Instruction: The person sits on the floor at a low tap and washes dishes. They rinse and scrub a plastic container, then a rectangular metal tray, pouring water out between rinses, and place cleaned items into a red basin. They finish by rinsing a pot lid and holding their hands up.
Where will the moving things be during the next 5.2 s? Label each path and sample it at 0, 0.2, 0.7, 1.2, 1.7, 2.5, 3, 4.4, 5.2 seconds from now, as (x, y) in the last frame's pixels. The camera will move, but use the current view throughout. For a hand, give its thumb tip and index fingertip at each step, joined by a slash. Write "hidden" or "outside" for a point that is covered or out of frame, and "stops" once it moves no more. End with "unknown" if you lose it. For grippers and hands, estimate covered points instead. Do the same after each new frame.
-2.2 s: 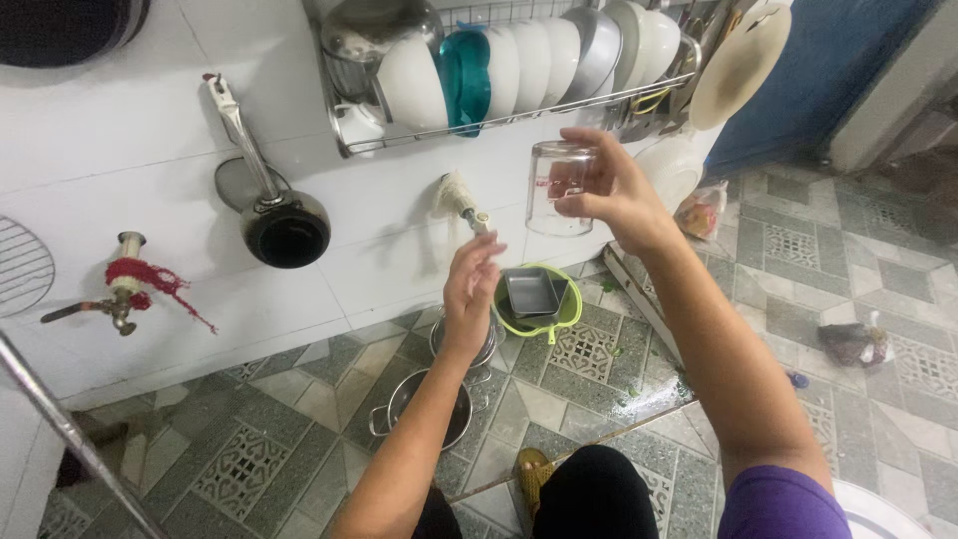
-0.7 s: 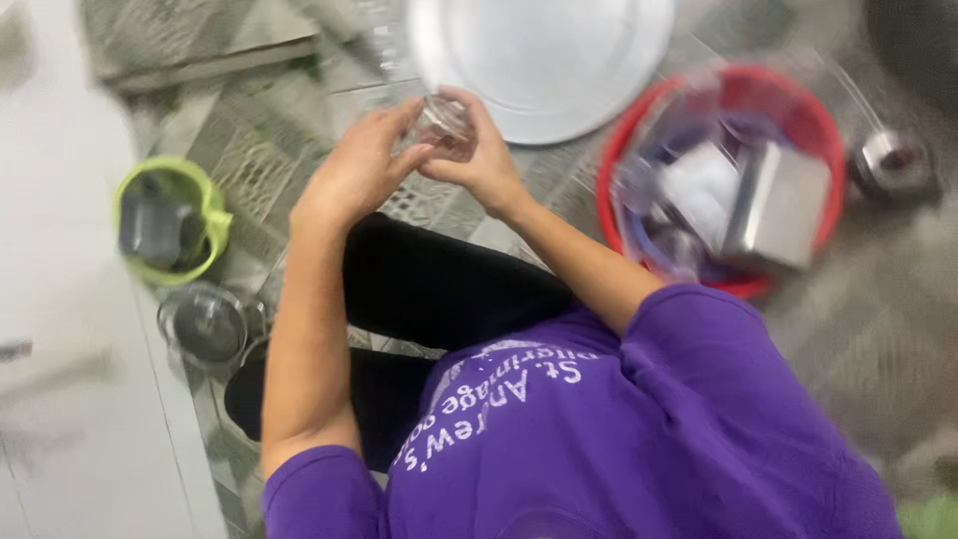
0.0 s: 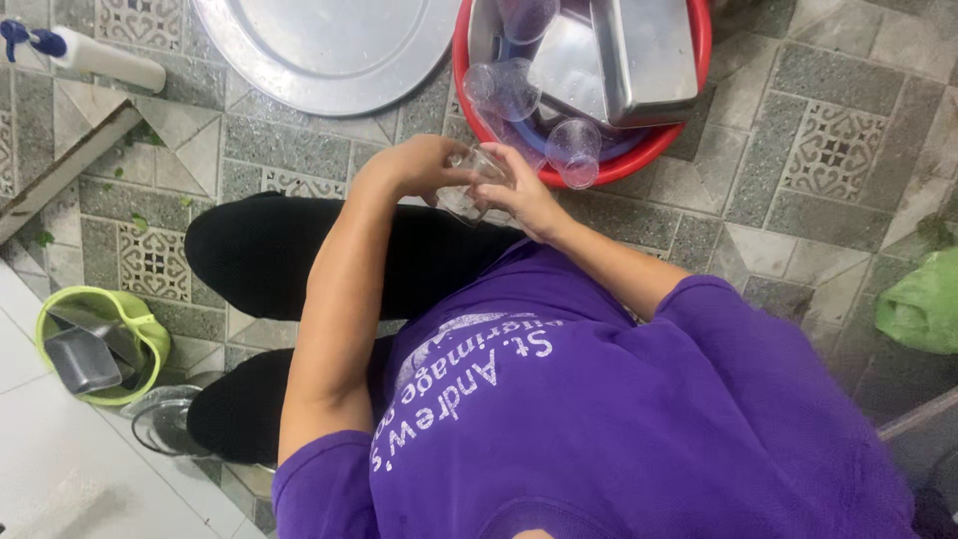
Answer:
clear drinking glass with red print: (469, 180) (470, 167) (491, 165) (593, 79) (601, 100) (579, 105) (574, 110) (566, 126) (580, 119)
left hand: (473, 181)/(465, 157) (471, 166)/(463, 142) (489, 160)/(485, 133) (487, 140)/(483, 109) (493, 142)/(485, 108) (487, 133)/(481, 102) (485, 138)/(481, 110) (483, 152)/(477, 120) (486, 158)/(480, 128)
right hand: (483, 189)/(482, 148) (480, 177)/(481, 137) (498, 168)/(501, 131) (637, 52)/(607, 62) (596, 112)/(629, 59) (583, 114)/(570, 66) (571, 123)/(580, 62) (565, 131)/(572, 99) (599, 20)/(587, 11)

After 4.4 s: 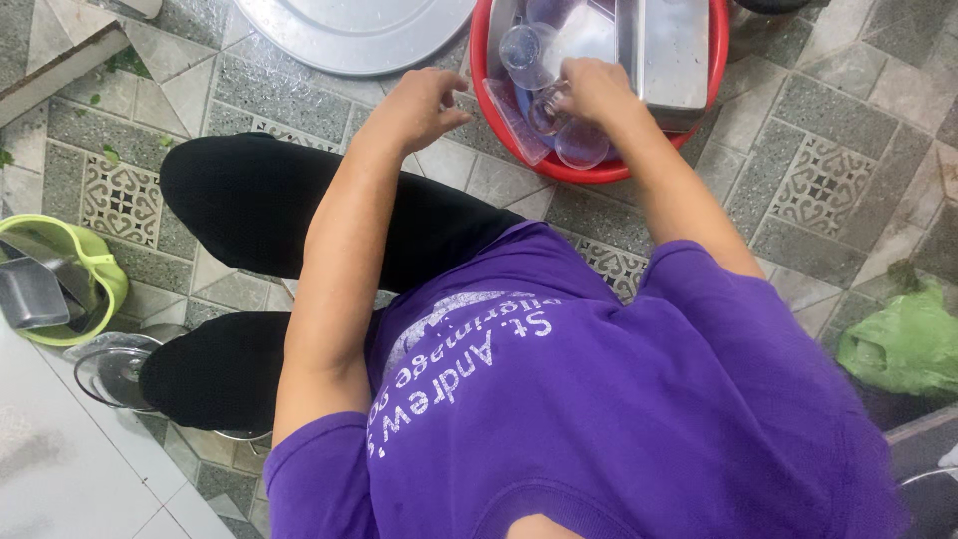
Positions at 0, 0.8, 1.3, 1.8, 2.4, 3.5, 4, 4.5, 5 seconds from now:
rectangular metal tray: (28, 293) (28, 293) (28, 293) (28, 293) (28, 293) outside outside outside outside
left hand: (466, 118)/(465, 84) (469, 125)/(466, 93) outside unknown
right hand: (553, 114)/(564, 83) (601, 5)/outside outside (11, 219)/(8, 213) (4, 302)/outside outside unknown

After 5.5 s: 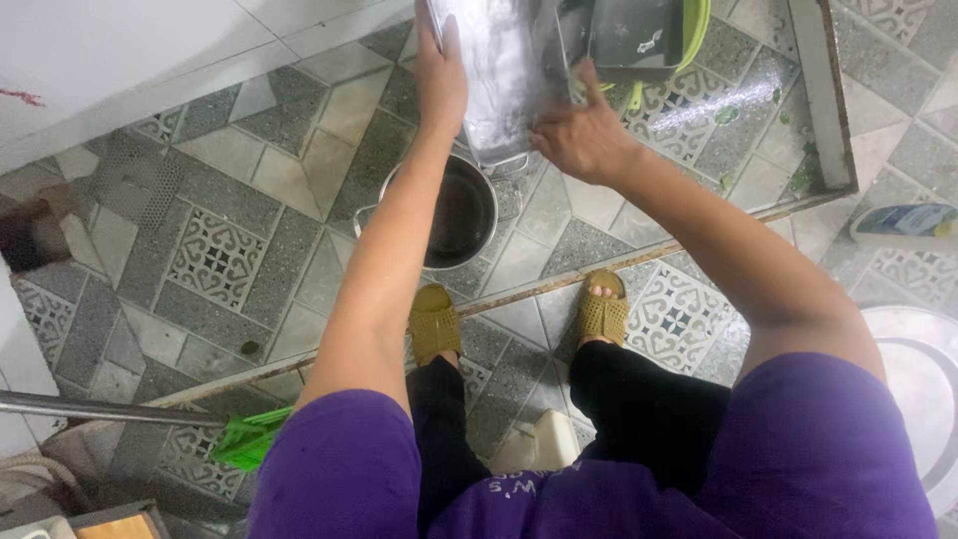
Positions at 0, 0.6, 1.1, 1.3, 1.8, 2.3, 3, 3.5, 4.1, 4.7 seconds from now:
rectangular metal tray: (501, 67) (498, 68) (500, 57) (493, 55) (487, 52) (490, 47) (512, 71) (482, 52) (482, 52) (480, 65)
left hand: (452, 13)/outside (442, 19)/(419, 3) (434, 18)/outside (429, 16)/outside (427, 17)/outside (428, 27)/(399, 16) (460, 61)/(469, 57) (440, 63)/(417, 46) (433, 61)/(407, 49) (429, 75)/(428, 69)
right hand: (526, 140)/(534, 139) (502, 177)/(482, 154) (507, 165)/(508, 147) (525, 154)/(525, 130) (533, 134)/(545, 115) (505, 161)/(498, 143) (534, 183)/(531, 174) (562, 107)/(569, 71) (528, 111)/(539, 74) (501, 148)/(487, 137)

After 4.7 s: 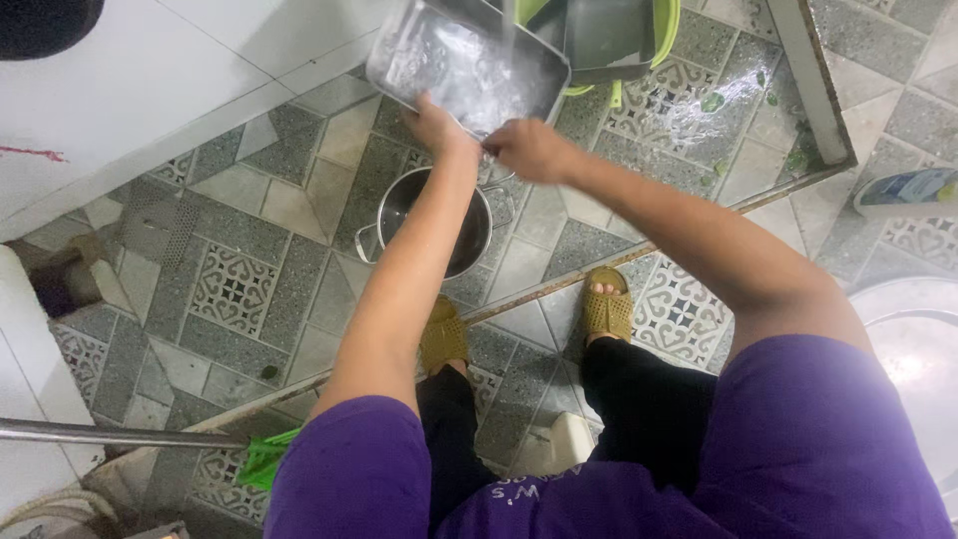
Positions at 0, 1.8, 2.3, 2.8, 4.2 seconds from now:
rectangular metal tray: (469, 72) (515, 70) (518, 75) (488, 48) (484, 85)
left hand: (420, 87)/(420, 84) (506, 95)/(525, 96) (481, 73)/(519, 92) (489, 13)/outside (407, 32)/(448, 56)
right hand: (496, 149)/(481, 140) (491, 64)/(481, 32) unknown

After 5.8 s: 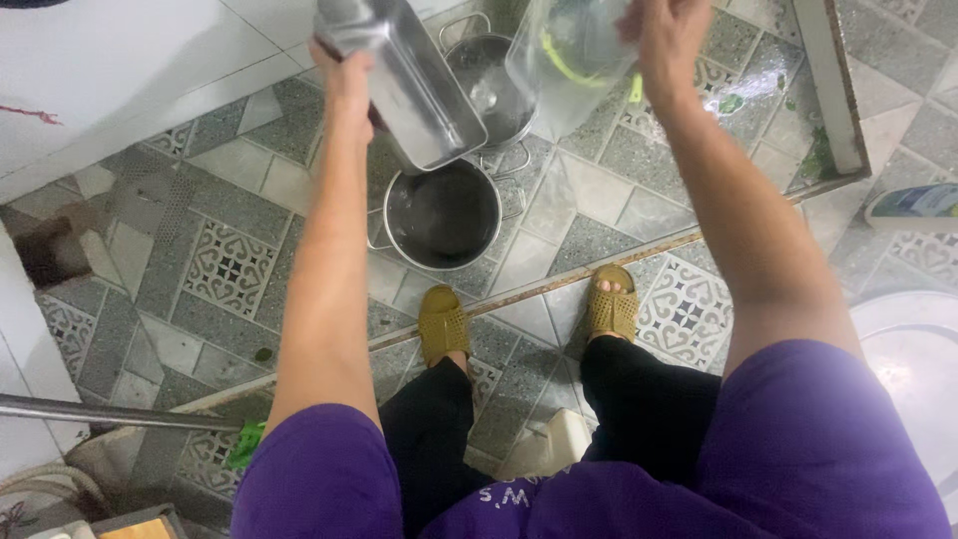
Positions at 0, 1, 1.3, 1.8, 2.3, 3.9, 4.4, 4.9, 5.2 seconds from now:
rectangular metal tray: (404, 78) (447, 80) (394, 61) (356, 57) (407, 63) (428, 97) (391, 96) (382, 144) (478, 159)
clear plastic container lid: hidden (553, 94) (507, 91) (480, 80) (539, 72) hidden (473, 82) (473, 82) (560, 96)
left hand: (372, 51)/(319, 20) (403, 83)/(426, 74) (367, 69)/(386, 54) (325, 68)/(343, 45) (374, 63)/(401, 50) (395, 70)/(428, 64) (352, 74)/(373, 73) (345, 135)/(381, 120) (428, 132)/(456, 121)

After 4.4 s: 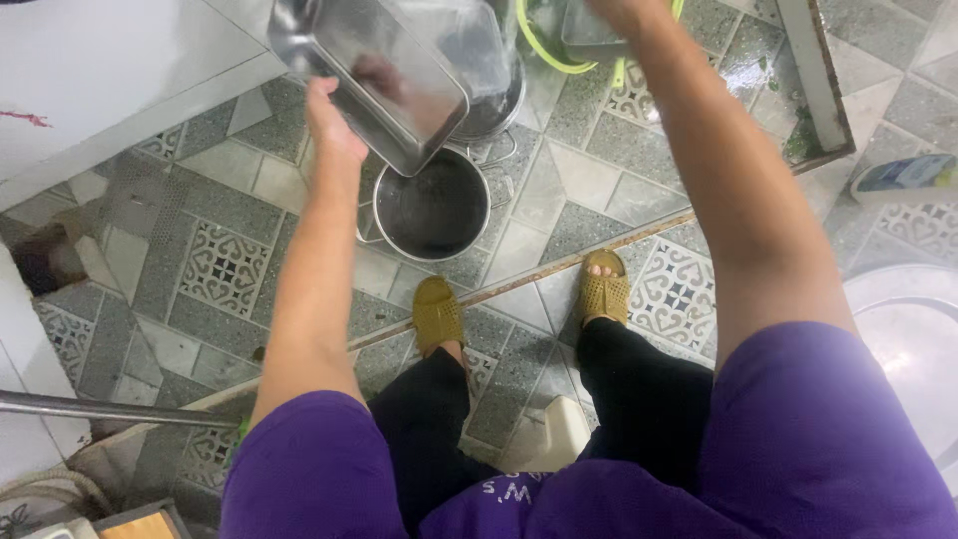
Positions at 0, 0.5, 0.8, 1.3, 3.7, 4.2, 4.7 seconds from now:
rectangular metal tray: (370, 78) (362, 125) (456, 133) (780, 202) outside outside outside
clear plastic container lid: (449, 52) (449, 52) (540, 77) (831, 69) hidden hidden hidden
left hand: (330, 56)/(352, 56) (324, 115)/(360, 100) (404, 105)/(432, 96) (722, 153)/(747, 138) outside outside outside

